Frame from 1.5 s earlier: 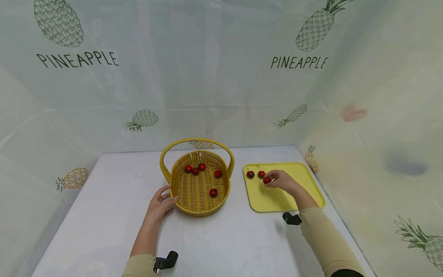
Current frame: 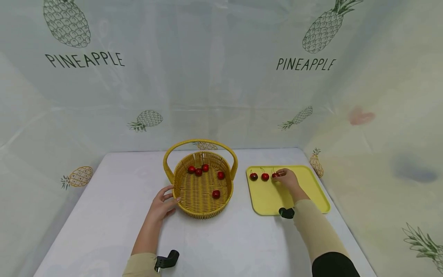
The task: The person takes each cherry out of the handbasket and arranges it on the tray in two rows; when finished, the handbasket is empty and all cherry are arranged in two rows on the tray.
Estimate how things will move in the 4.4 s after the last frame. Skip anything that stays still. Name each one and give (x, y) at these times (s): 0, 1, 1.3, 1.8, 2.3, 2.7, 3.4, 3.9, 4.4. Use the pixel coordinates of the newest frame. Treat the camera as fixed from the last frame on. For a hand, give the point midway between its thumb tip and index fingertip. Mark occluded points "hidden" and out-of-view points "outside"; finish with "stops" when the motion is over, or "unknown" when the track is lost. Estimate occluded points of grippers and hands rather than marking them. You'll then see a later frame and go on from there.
right hand: (278, 177) (278, 178) (279, 177) (278, 177) (266, 180) (253, 185) (227, 193) (218, 195) (215, 195)

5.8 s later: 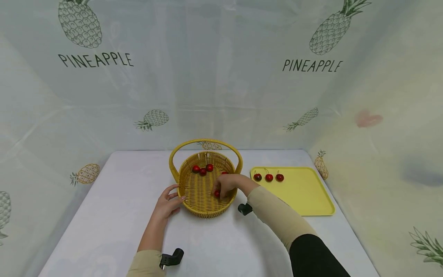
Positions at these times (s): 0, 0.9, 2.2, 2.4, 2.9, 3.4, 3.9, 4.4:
red cherry: (217, 194) (223, 189) (259, 187) (263, 188) (274, 186) (284, 184) (288, 181) (290, 178)
right hand: (217, 199) (221, 194) (258, 192) (262, 192) (274, 189) (284, 184) (289, 180) (292, 179)

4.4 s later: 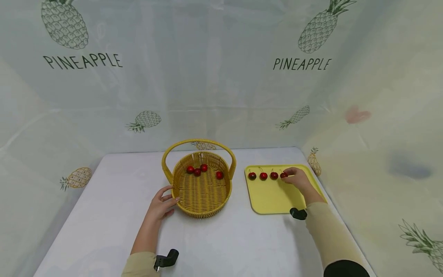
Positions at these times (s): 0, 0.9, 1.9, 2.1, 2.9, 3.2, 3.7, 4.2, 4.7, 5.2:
right hand: (286, 177) (287, 177) (286, 177) (287, 176) (277, 176) (267, 180) (250, 186) (232, 190) (217, 189) (211, 186)

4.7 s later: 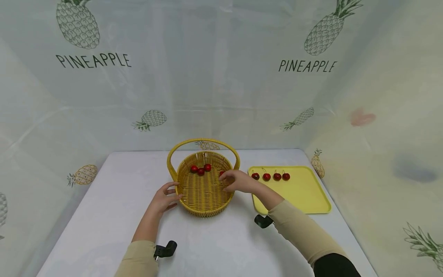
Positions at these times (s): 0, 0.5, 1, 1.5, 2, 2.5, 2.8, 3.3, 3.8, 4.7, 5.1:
red cherry: (222, 174) hidden hidden hidden hidden (215, 167) (214, 167) (213, 169) stops
right hand: (222, 188) (215, 185) (212, 184) (211, 184) (211, 185) (210, 183) (210, 180) (209, 174) (209, 176) (212, 173) (209, 169)

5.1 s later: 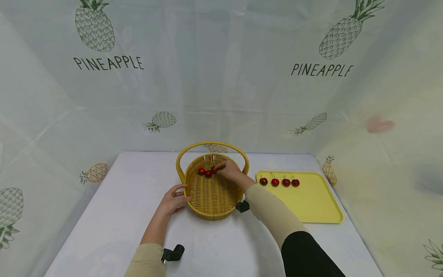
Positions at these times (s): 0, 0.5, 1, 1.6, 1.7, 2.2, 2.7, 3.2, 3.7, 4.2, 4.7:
red cherry: (218, 171) (217, 172) (222, 180) (236, 189) (239, 191) (254, 197) (266, 194) stops
right hand: (217, 172) (215, 173) (220, 184) (233, 192) (236, 195) (252, 200) (265, 198) stops

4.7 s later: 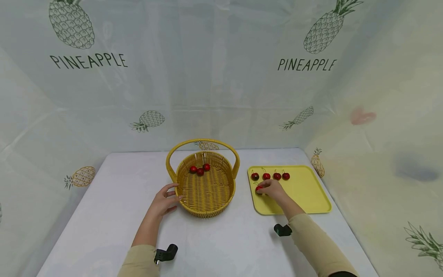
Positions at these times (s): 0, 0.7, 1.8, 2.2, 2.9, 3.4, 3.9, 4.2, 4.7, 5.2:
right hand: (260, 191) (261, 186) (226, 191) (215, 188) (202, 180) (197, 176) stops

